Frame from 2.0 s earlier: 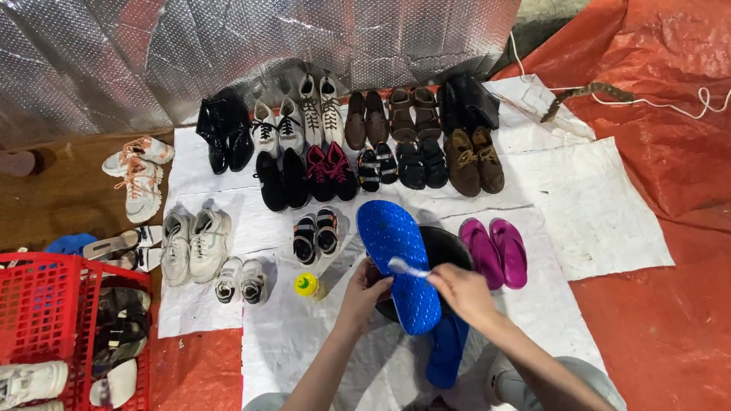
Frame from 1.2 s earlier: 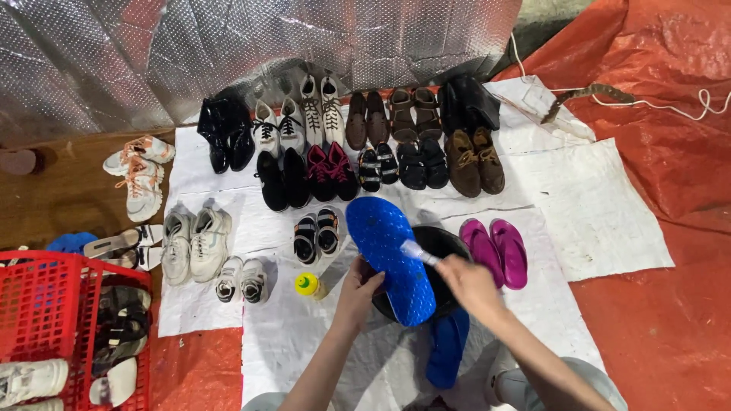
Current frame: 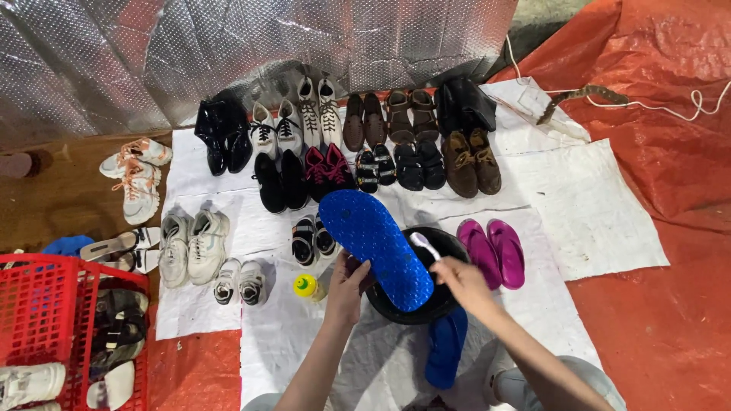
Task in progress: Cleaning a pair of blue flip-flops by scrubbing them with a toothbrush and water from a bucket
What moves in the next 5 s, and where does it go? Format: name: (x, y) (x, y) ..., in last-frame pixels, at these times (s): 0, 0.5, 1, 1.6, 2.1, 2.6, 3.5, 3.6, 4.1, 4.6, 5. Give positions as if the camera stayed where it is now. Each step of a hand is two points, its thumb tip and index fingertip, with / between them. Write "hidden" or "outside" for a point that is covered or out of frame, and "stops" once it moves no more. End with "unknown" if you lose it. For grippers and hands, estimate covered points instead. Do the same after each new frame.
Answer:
blue flip-flop: (377, 248) (387, 235) (370, 229) (371, 228) (352, 222) (370, 224) (387, 226) (387, 228) (378, 250) (383, 252) (368, 242)
white toothbrush: (431, 249) (441, 242) (409, 276) (427, 250) (414, 271) (410, 274) (441, 238) (435, 248) (391, 310) (410, 270) (393, 301)
left hand: (368, 261)/(360, 242) (383, 266)/(359, 256) (394, 282)/(381, 252) (392, 286)/(378, 251) (377, 274)/(363, 243) (379, 264)/(379, 246) (389, 270)/(386, 254) (391, 270)/(385, 253) (354, 261)/(398, 264) (349, 255)/(394, 259) (334, 250)/(386, 249)
right hand: (437, 263)/(434, 273) (427, 262)/(441, 280) (424, 278)/(428, 285) (439, 260)/(442, 270) (428, 275)/(429, 279) (425, 280)/(432, 283) (438, 265)/(434, 272) (421, 276)/(421, 272) (404, 312)/(398, 303) (421, 279)/(428, 279) (409, 303)/(416, 300)

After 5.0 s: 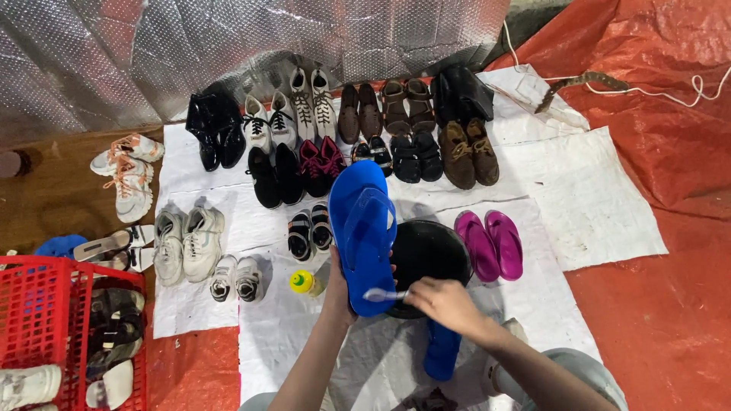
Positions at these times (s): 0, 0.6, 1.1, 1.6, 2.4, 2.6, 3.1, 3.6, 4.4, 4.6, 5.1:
blue flip-flop: (363, 237) (335, 231) (322, 247) (324, 257) (329, 256) (333, 254) (341, 252) (347, 253) (352, 245) (353, 245) (361, 241)
white toothbrush: (391, 296) (421, 252) (413, 296) (435, 269) (410, 267) (394, 281) (394, 282) (391, 287) (419, 251) (413, 265) (417, 270)
left hand: (328, 246)/(382, 244) (310, 234)/(343, 228) (308, 253)/(331, 255) (316, 245)/(321, 260) (329, 248)/(340, 257) (335, 245)/(350, 259) (327, 254)/(346, 262) (333, 257)/(358, 248) (344, 262)/(356, 241) (348, 261)/(351, 258) (361, 259)/(355, 254)
right hand: (407, 298)/(414, 294) (431, 262)/(438, 261) (426, 295)/(426, 296) (448, 278)/(451, 277) (427, 278)/(424, 275) (411, 285)/(409, 282) (410, 288)/(406, 282) (408, 292)/(406, 286) (435, 266)/(425, 270) (429, 276)/(420, 280) (432, 278)/(425, 280)

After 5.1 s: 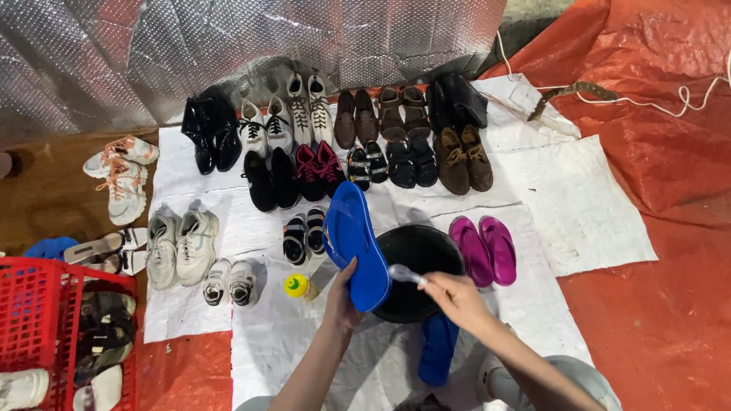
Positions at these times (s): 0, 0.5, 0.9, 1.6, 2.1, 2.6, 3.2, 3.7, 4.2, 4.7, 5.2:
blue flip-flop: (356, 247) (362, 249) (360, 249) (393, 270) (422, 300) (408, 259) (400, 251) (399, 251) (371, 237) (314, 249) (325, 250)
white toothbrush: (412, 276) (406, 299) (409, 297) (469, 219) (461, 227) (454, 234) (436, 244) (404, 275) (415, 306) (426, 336) (438, 369)
gray cloth: hidden hidden hidden hidden hidden hidden hidden hidden (428, 410) (428, 410) (415, 366)
left hand: (356, 264)/(351, 260) (357, 262)/(363, 261) (359, 263)/(358, 261) (378, 287)/(387, 271) (396, 318)/(399, 266) (369, 292)/(391, 260) (370, 289)/(377, 251) (371, 289)/(377, 258) (351, 277)/(350, 247) (300, 261)/(302, 247) (322, 259)/(307, 246)
right hand: (426, 284)/(420, 286) (420, 301)/(417, 297) (424, 297)/(420, 300) (474, 236)/(461, 237) (472, 235)/(470, 254) (461, 252)/(450, 261) (447, 264)/(448, 264) (420, 287)/(425, 283) (434, 317)/(437, 319) (404, 365)/(398, 359) (403, 389)/(406, 383)

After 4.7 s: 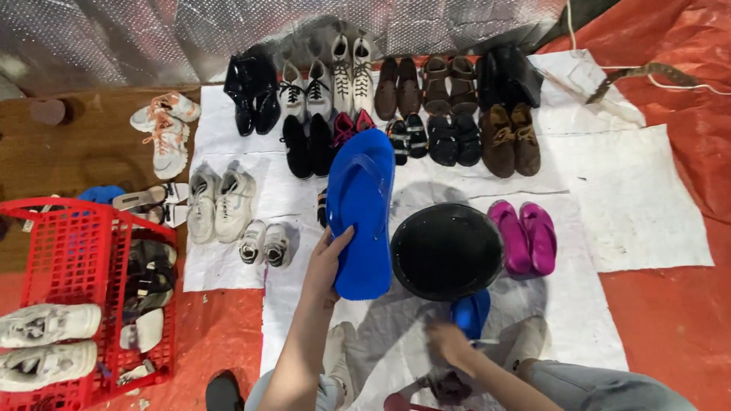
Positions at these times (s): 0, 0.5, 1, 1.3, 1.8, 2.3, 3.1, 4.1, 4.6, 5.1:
blue flip-flop: (361, 215) (372, 217) (384, 212) (428, 229) (452, 249) (403, 211) (442, 240) (462, 246) (479, 260) (483, 264)
white toothbrush: (461, 315) (472, 348) stops
gray cloth: (450, 386) (445, 343) (438, 287) (443, 264) (465, 219) (419, 288) (434, 258) (454, 255) (522, 215) (532, 212)
left hand: (349, 225)/(347, 212) (370, 225)/(352, 212) (387, 229)/(367, 210) (414, 225)/(409, 219) (438, 247)/(437, 235) (376, 221)/(399, 223) (422, 244)/(437, 245) (450, 276)/(455, 265) (465, 292)/(470, 263) (474, 307)/(477, 261)
right hand: (429, 340)/(423, 334) (423, 363)/(426, 358) (468, 296)/(461, 282) (442, 283)/(439, 269) (462, 232)/(465, 206) (423, 299)/(413, 281) (433, 270)/(434, 254) (435, 269)/(445, 253) (516, 212)/(522, 213) (532, 207)/(528, 210)

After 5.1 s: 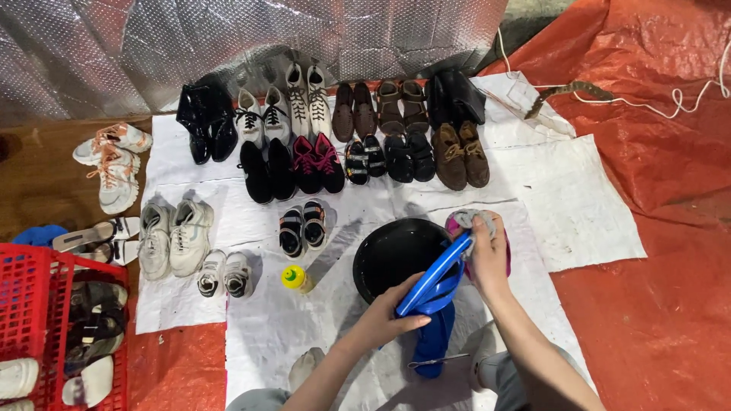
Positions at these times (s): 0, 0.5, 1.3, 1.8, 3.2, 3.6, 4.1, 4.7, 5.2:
blue flip-flop: (435, 276) (407, 283) (416, 278) (406, 263) (384, 249) (382, 245) (402, 259) (396, 241) (413, 251)
gray cloth: (475, 224) (418, 257) (401, 271) (440, 247) (446, 240) (448, 234) (423, 248) (490, 214) (482, 236)
left hand: (429, 319)/(431, 274) (412, 293)/(413, 291) (405, 282)/(404, 270) (392, 285)/(388, 271) (358, 267)/(357, 255) (351, 267)/(346, 256) (385, 279)/(392, 258) (359, 264)/(348, 243) (384, 278)/(375, 265)
right hand: (478, 218)/(475, 221) (422, 258)/(422, 244) (400, 281)/(394, 261) (439, 248)/(443, 234) (448, 237)/(448, 225) (455, 237)/(452, 220) (422, 251)/(418, 235) (504, 206)/(509, 195) (498, 234)/(501, 227)

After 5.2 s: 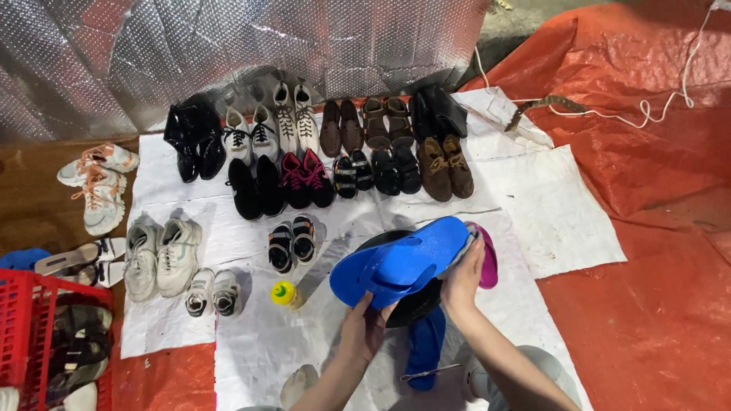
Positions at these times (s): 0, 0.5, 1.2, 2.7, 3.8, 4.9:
blue flip-flop: (400, 263) (395, 251) (386, 277) (376, 327) (415, 303) (368, 244)
gray cloth: (466, 245) (476, 243) (405, 287) (388, 296) (454, 235) (369, 307)
left hand: (372, 290)/(363, 278) (361, 279)/(355, 265) (360, 268)/(350, 250) (364, 280)/(364, 264) (401, 302)/(433, 316) (355, 268)/(383, 268)
right hand: (480, 243)/(484, 237) (472, 246)/(482, 231) (394, 278)/(390, 262) (381, 309)/(384, 291) (451, 232)/(455, 222) (367, 311)/(363, 295)

